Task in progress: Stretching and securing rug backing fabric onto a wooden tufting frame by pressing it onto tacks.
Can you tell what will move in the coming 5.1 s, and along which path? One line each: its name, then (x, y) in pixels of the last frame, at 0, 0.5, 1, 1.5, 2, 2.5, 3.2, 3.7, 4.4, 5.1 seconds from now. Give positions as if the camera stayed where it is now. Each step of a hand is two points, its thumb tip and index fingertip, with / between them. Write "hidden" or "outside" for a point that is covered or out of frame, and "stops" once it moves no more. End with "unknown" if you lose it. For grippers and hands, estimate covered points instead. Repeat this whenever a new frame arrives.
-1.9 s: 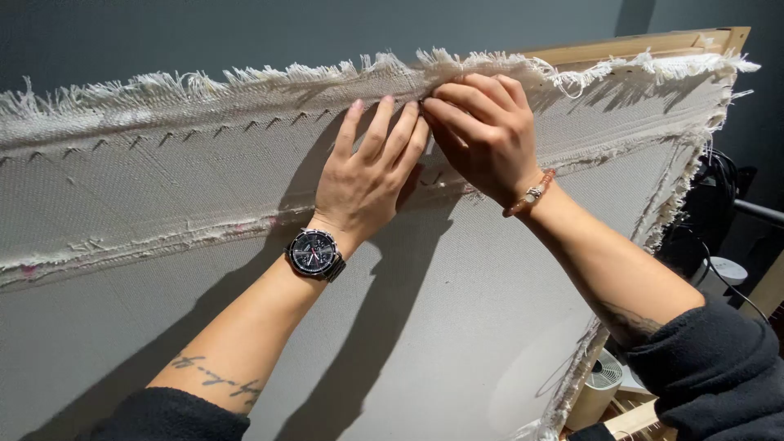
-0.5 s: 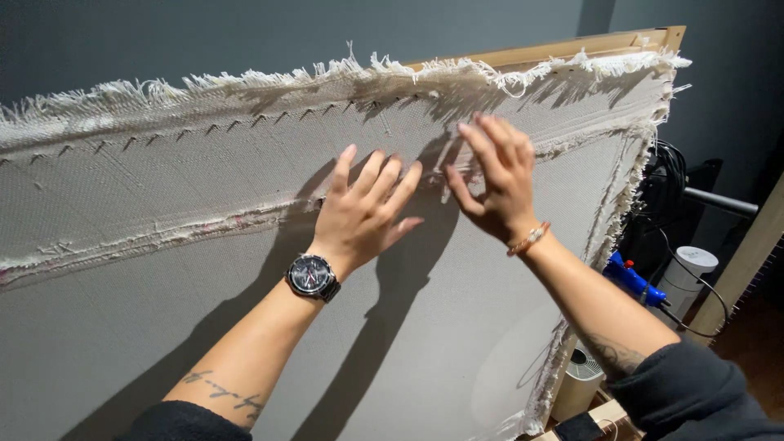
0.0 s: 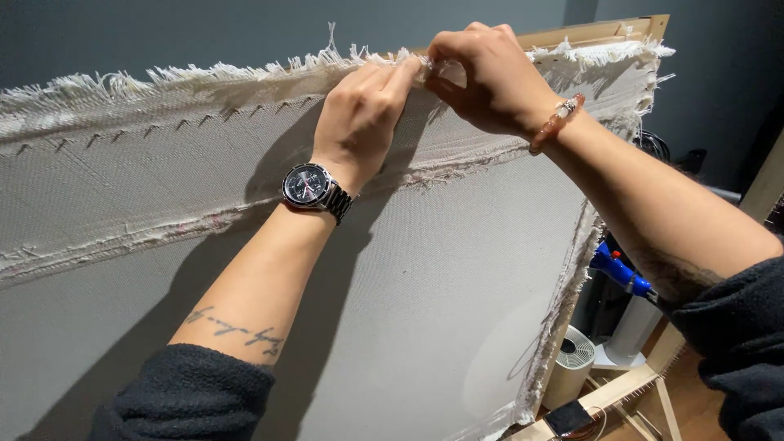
white frayed rug backing fabric: (355, 260) (350, 258) (349, 255) (347, 249) (351, 246) (349, 243) (357, 247) (359, 241) (364, 233) (364, 233)
left hand: (387, 81)/(412, 67) (392, 82)/(405, 70) (400, 87)/(409, 74) (413, 78)/(431, 65) (414, 78)/(426, 68) (412, 79)/(425, 66) (419, 78)/(424, 98) (419, 74)/(420, 107) (446, 66)/(469, 55) (454, 78)/(477, 61)
right hand: (420, 81)/(437, 75) (426, 96)/(467, 63) (427, 80)/(445, 73) (440, 76)/(488, 71) (440, 87)/(487, 81) (437, 81)/(482, 79) (459, 94)/(506, 73) (460, 80)/(507, 69) (478, 66)/(496, 67) (483, 78)/(517, 79)

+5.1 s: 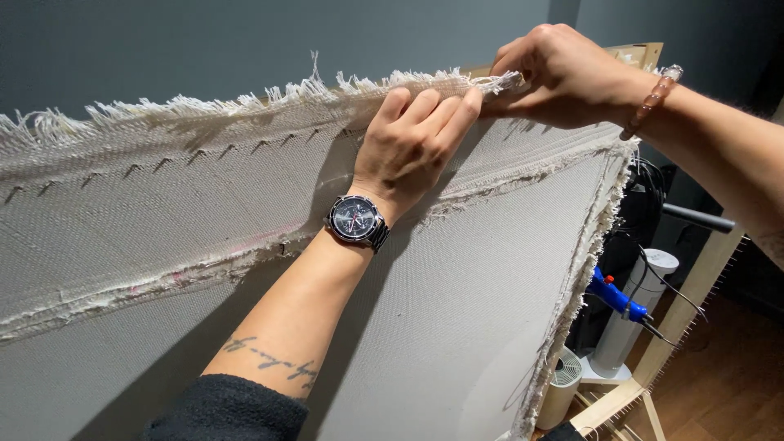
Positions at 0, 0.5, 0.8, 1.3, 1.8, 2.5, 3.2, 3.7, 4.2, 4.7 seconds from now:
white frayed rug backing fabric: (350, 287) (352, 285) (355, 276) (361, 272) (357, 274) (367, 271) (370, 274) (374, 268) (385, 265) (391, 263)
left hand: (450, 108)/(475, 89) (451, 101)/(472, 84) (452, 93)/(458, 118) (473, 99)/(475, 122) (463, 92)/(473, 112) (485, 88)/(504, 103) (494, 91)/(500, 105) (505, 83)/(518, 93) (510, 77)/(524, 78) (501, 91)/(510, 75)
right hand: (479, 106)/(517, 108) (480, 98)/(493, 96) (494, 82)/(511, 86) (502, 109)/(547, 99) (499, 98)/(510, 94) (515, 114)/(538, 96) (519, 99)/(535, 96) (531, 80)/(560, 81) (534, 108)/(527, 87) (545, 100)/(531, 86)

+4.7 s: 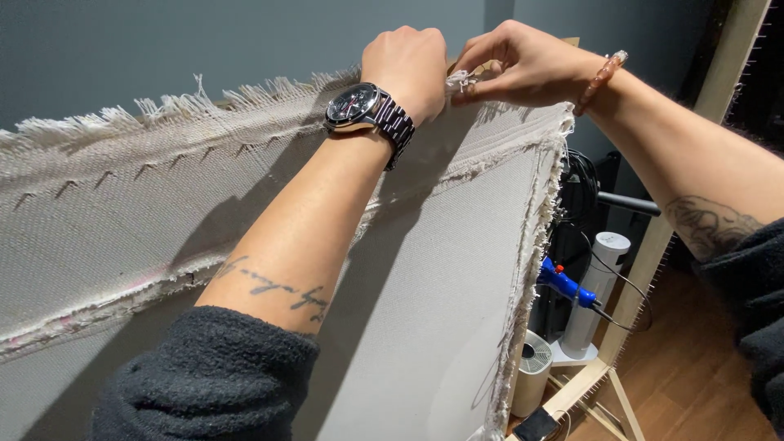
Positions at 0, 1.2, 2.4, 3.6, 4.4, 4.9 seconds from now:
white frayed rug backing fabric: (321, 279) (329, 274) (338, 265) (340, 275) (272, 381) (272, 381)
left hand: (420, 95)/(427, 79) (469, 88)/(441, 62) (438, 81)/(447, 67) (462, 79)/(452, 78) (372, 320)/(369, 262) (381, 336)/(390, 283)
right hand: (455, 103)/(442, 90) (459, 101)/(475, 93) (464, 102)/(456, 93) (461, 155)/(472, 141) (419, 293)/(475, 252) (415, 317)/(467, 267)

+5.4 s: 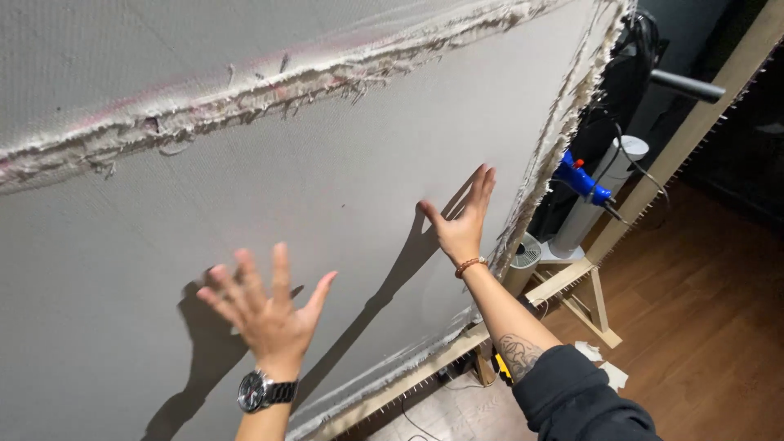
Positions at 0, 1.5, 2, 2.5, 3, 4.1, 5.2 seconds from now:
left hand: (335, 274)/(279, 246) (259, 345)/(163, 356) (261, 350)/(179, 362) (414, 276)/(378, 262) (452, 257)/(428, 223) (536, 140)/(549, 101) outside
right hand: (422, 202)/(486, 165) (414, 257)/(461, 229) (432, 271)/(469, 230) (488, 247)/(495, 231) (504, 249)/(498, 224) (516, 138)/(537, 103) outside

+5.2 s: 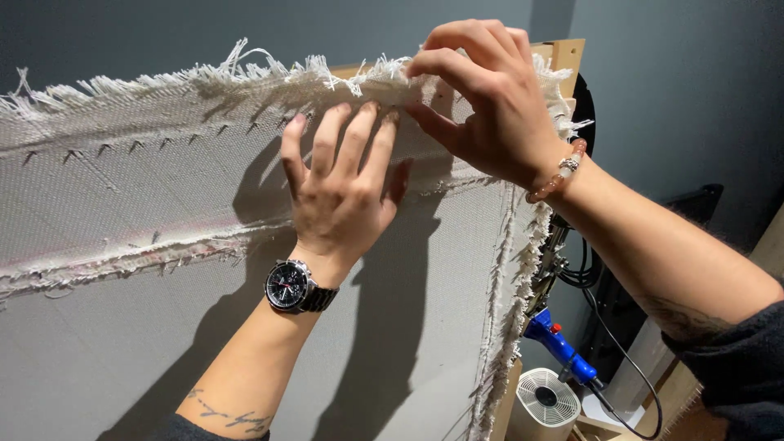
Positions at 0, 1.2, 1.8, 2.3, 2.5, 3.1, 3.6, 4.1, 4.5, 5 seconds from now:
left hand: (385, 160)/(387, 122) (354, 100)/(370, 100) (376, 109)/(386, 90) (383, 104)/(396, 90) (376, 107)/(396, 95) (372, 111)/(397, 99) (377, 110)/(399, 97) (383, 95)/(404, 83) (400, 99)/(430, 77) (397, 107)/(428, 87)
right hand: (406, 99)/(412, 77) (403, 96)/(397, 88) (398, 76)/(417, 87) (419, 103)/(435, 95) (418, 110)/(435, 104) (420, 110)/(434, 94) (425, 96)/(432, 94) (406, 89)/(451, 94) (447, 103)/(491, 88) (453, 103)/(480, 101)

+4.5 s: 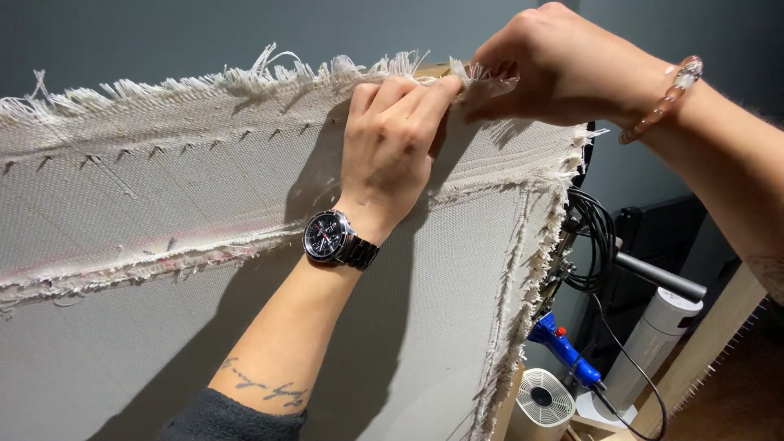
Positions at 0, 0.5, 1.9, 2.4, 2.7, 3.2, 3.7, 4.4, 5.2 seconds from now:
white frayed rug backing fabric: (272, 267) (270, 271) (278, 268) (278, 274) (275, 278) (276, 278) (283, 269) stops
left hand: (424, 104)/(455, 83) (420, 112)/(452, 93) (433, 91)/(443, 88) (432, 96)/(451, 84) (437, 96)/(453, 91) (432, 90)/(451, 91) (452, 95)/(457, 78) (459, 85)/(475, 77) (448, 96)/(484, 86)
right hand: (468, 109)/(513, 96) (473, 109)/(500, 108) (477, 106)/(477, 102) (469, 117)/(503, 106) (477, 112)/(480, 110) (473, 103)/(475, 103) (481, 81)/(519, 96) (503, 101)/(504, 93) (507, 111)/(505, 105)

